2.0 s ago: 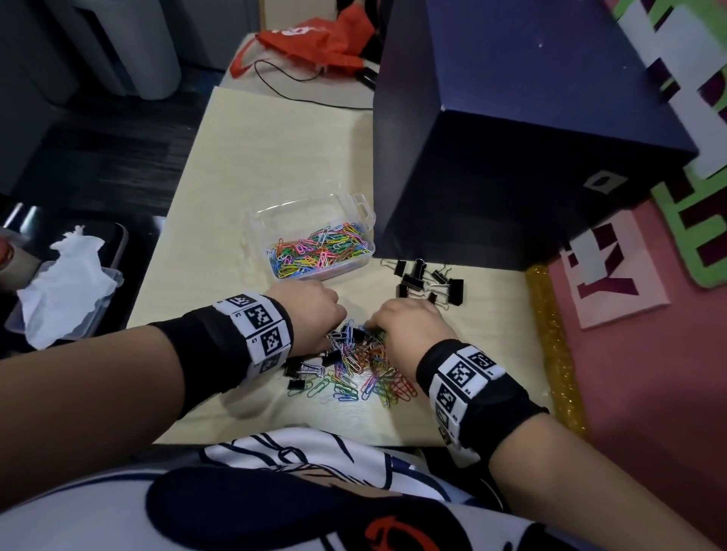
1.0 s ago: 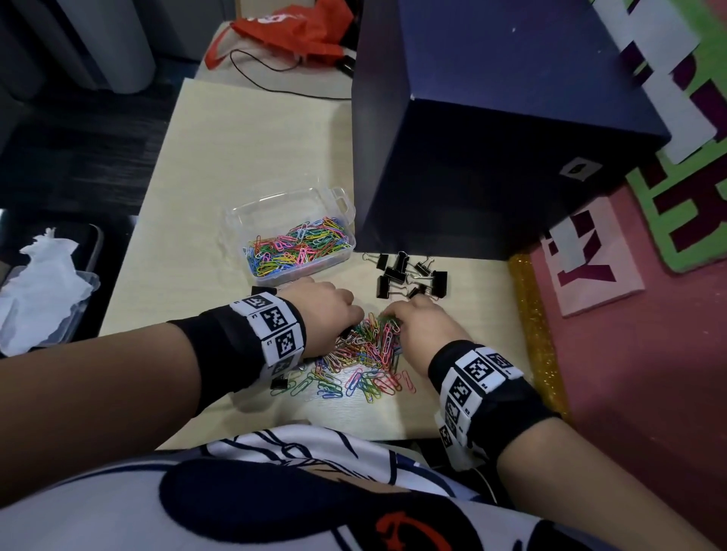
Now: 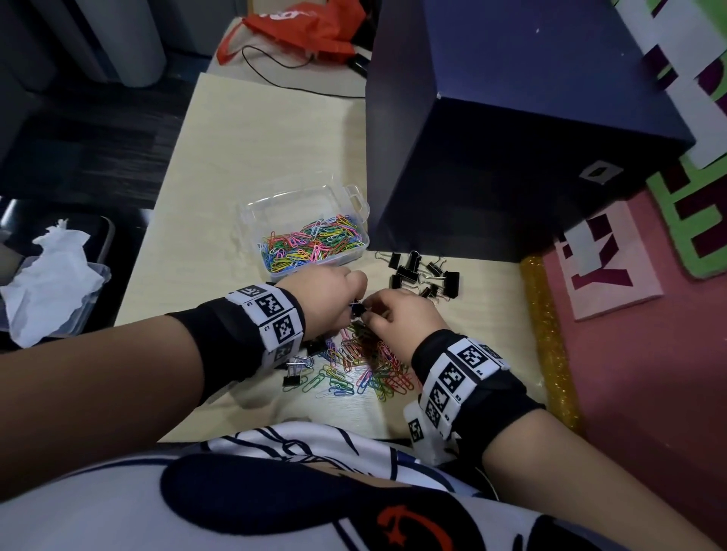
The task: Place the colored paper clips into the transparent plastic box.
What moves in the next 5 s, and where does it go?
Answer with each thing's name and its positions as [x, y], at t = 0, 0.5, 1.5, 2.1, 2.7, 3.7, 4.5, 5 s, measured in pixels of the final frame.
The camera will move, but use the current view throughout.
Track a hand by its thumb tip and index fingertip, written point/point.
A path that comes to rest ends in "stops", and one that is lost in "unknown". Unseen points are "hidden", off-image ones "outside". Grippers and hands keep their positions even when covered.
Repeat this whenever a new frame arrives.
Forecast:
black binder clip: [357, 309] [394, 284] [379, 282] [383, 283] [383, 283] [383, 283] [383, 283] hidden
black binder clip: hidden hidden hidden hidden hidden [318, 316] [318, 295] [371, 282]
black binder clip: hidden hidden hidden hidden [299, 355] [299, 355] [317, 319] [435, 287]
left hand: [351, 303]/[358, 285] [334, 320]/[342, 311] [339, 313]/[344, 307] [335, 302]/[338, 301] [287, 365]/[294, 317] [316, 328]/[320, 308] [307, 294]/[325, 282] [355, 282]/[377, 266]
right hand: [363, 311]/[363, 301] [386, 290]/[398, 294] [403, 314]/[386, 281] [433, 334]/[421, 313] [332, 315]/[335, 298] [376, 296]/[373, 286] [321, 356]/[305, 344] [425, 296]/[438, 270]

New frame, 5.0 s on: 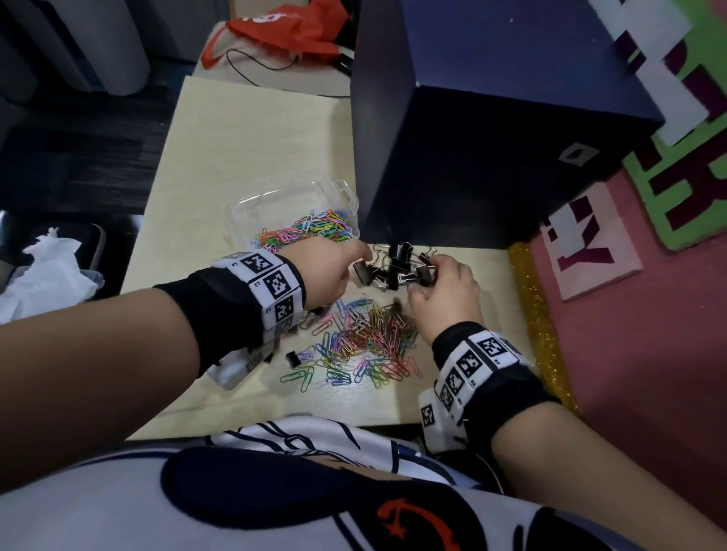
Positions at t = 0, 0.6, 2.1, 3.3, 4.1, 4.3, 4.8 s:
black binder clip: [362, 273] [346, 270] stops
bunch of colored paper clips: hidden [331, 343] [365, 331] [346, 256] [320, 240] hidden hidden
left hand: [347, 273]/[368, 257] [285, 321]/[302, 301] [340, 345]/[351, 309] [287, 238]/[296, 221] [292, 255]/[296, 237] [303, 267]/[310, 232] [337, 301]/[345, 290]
right hand: [416, 284]/[428, 258] [339, 334]/[335, 311] [366, 364]/[381, 306] [346, 265]/[346, 251] [348, 256]/[323, 228] [346, 246]/[323, 229] [389, 309]/[379, 303]

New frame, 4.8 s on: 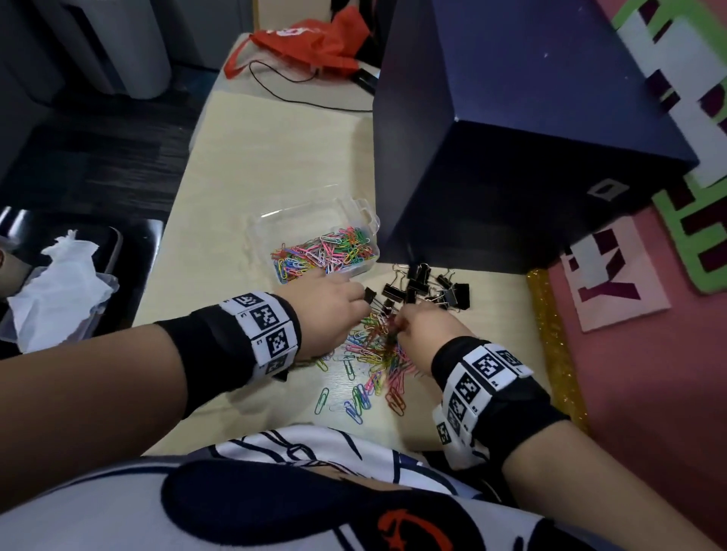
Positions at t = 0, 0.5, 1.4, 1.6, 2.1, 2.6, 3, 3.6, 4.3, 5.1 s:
bunch of colored paper clips: [375, 339] [382, 356] [377, 358] [373, 360] [376, 342] [360, 268] [343, 236] hidden hidden hidden
left hand: [356, 322]/[364, 311] [369, 337]/[383, 316] [352, 375]/[374, 320] [333, 387]/[364, 318] [354, 340]/[351, 329] [324, 261]/[321, 247] [314, 250]/[323, 232] [317, 273]/[322, 252] [314, 373]/[321, 350] [369, 301]/[376, 274]
right hand: [406, 332]/[395, 324] [413, 336]/[393, 318] [384, 377]/[398, 332] [372, 405]/[393, 334] [399, 343]/[378, 328] [360, 277]/[353, 274] [363, 243]/[350, 226] [352, 312]/[326, 293] [405, 376]/[408, 337] [398, 357]/[380, 330]

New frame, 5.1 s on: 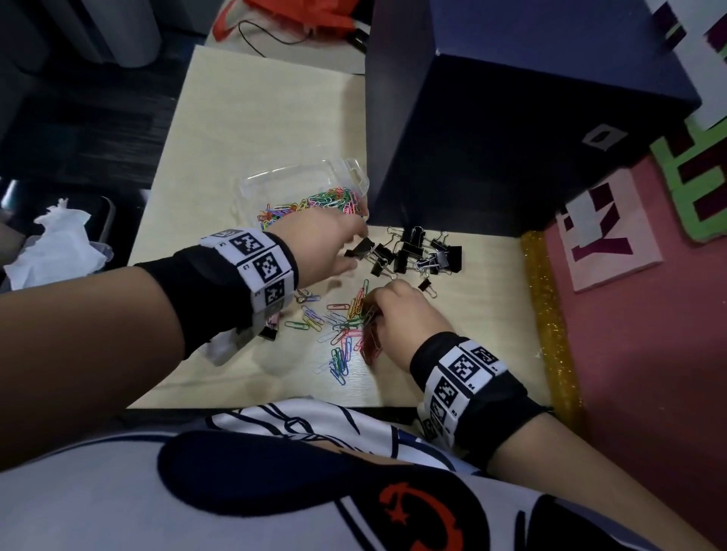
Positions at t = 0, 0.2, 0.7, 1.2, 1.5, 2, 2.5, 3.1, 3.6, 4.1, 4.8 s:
bunch of colored paper clips: [363, 312] [360, 317] [358, 319] [368, 288] [352, 227] hidden hidden hidden hidden hidden hidden
small black binder clip: [351, 253] [342, 273] stops
small black binder clip: hidden hidden hidden hidden hidden hidden hidden hidden [291, 295] [298, 300] [329, 285]
left hand: [356, 260]/[364, 233] [340, 278]/[352, 265] [314, 302]/[324, 297] [338, 279]/[341, 276] [309, 223]/[312, 217] [303, 235]/[311, 236] [294, 302]/[310, 295] [317, 274]/[332, 264] [282, 295]/[293, 286] [293, 284]/[297, 280] [326, 290]/[327, 282]
right hand: [386, 317]/[369, 291] [363, 319]/[352, 279] [373, 320]/[360, 301] [381, 288]/[369, 280] [350, 230]/[345, 221] [364, 251]/[354, 251] [391, 305]/[368, 290] [354, 318]/[331, 296] [352, 318]/[320, 296] [358, 312]/[332, 299] [354, 293]/[353, 285]

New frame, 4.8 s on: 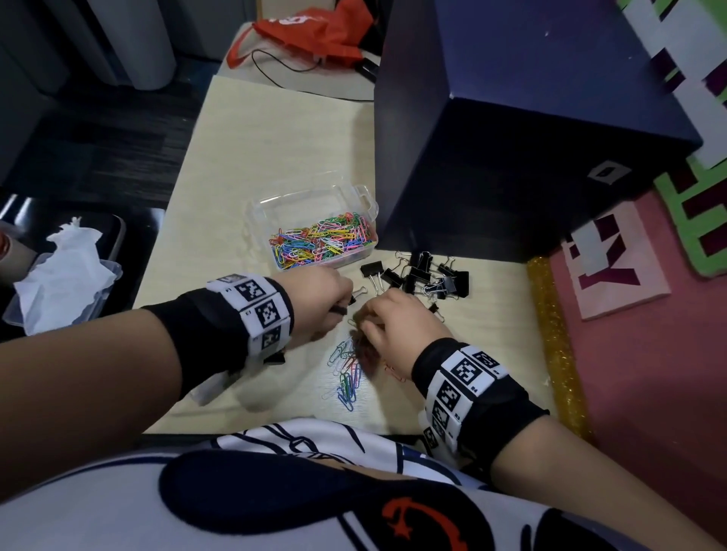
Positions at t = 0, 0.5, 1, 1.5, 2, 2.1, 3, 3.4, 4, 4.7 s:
small black binder clip: [338, 309] [346, 285] hidden hidden hidden hidden hidden hidden hidden hidden
black binder clip: hidden hidden [284, 286] [314, 295] [313, 322] [316, 322] [414, 271] hidden hidden hidden
small black binder clip: hidden hidden hidden hidden hidden hidden [309, 329] [323, 323] hidden hidden
left hand: [336, 314]/[337, 306] [346, 291]/[351, 279] [260, 297]/[249, 286] [287, 319]/[275, 297] [279, 315]/[273, 298] [284, 311]/[275, 295] [304, 338]/[307, 315] [319, 327]/[319, 310] [329, 324]/[352, 320] [270, 300]/[289, 292]
right hand: [364, 318]/[362, 309] [348, 301]/[350, 307] [334, 307]/[327, 292] [318, 332]/[306, 312] [335, 321]/[317, 310] [336, 321]/[319, 310] [373, 298]/[359, 287] [368, 309]/[353, 293] [391, 325]/[376, 318] [334, 318]/[311, 298]

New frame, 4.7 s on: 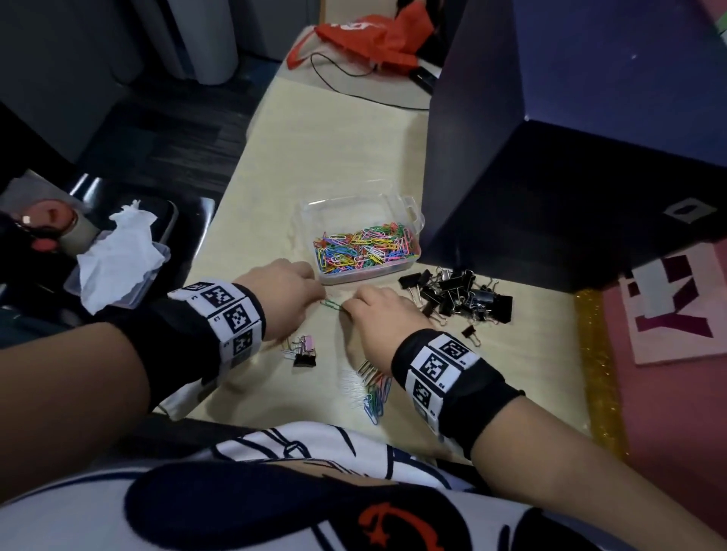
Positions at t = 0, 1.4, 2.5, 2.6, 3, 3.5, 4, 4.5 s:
bunch of colored paper clips: [374, 389] [374, 389] [374, 389] [374, 389] [401, 374] [400, 371] [390, 371] [400, 340]
left hand: [308, 301]/[327, 296] [292, 308]/[290, 304] [333, 345]/[326, 349] [349, 338]/[338, 341] [348, 346]/[382, 334] [353, 283]/[356, 270] [346, 371]/[372, 327] [364, 332]/[361, 329]
right hand: [369, 327]/[347, 305] [340, 346]/[326, 340] [400, 356]/[373, 333] [408, 349]/[382, 329] [434, 367]/[410, 340] [420, 385]/[421, 345] [373, 405]/[398, 338] [411, 344]/[396, 334]

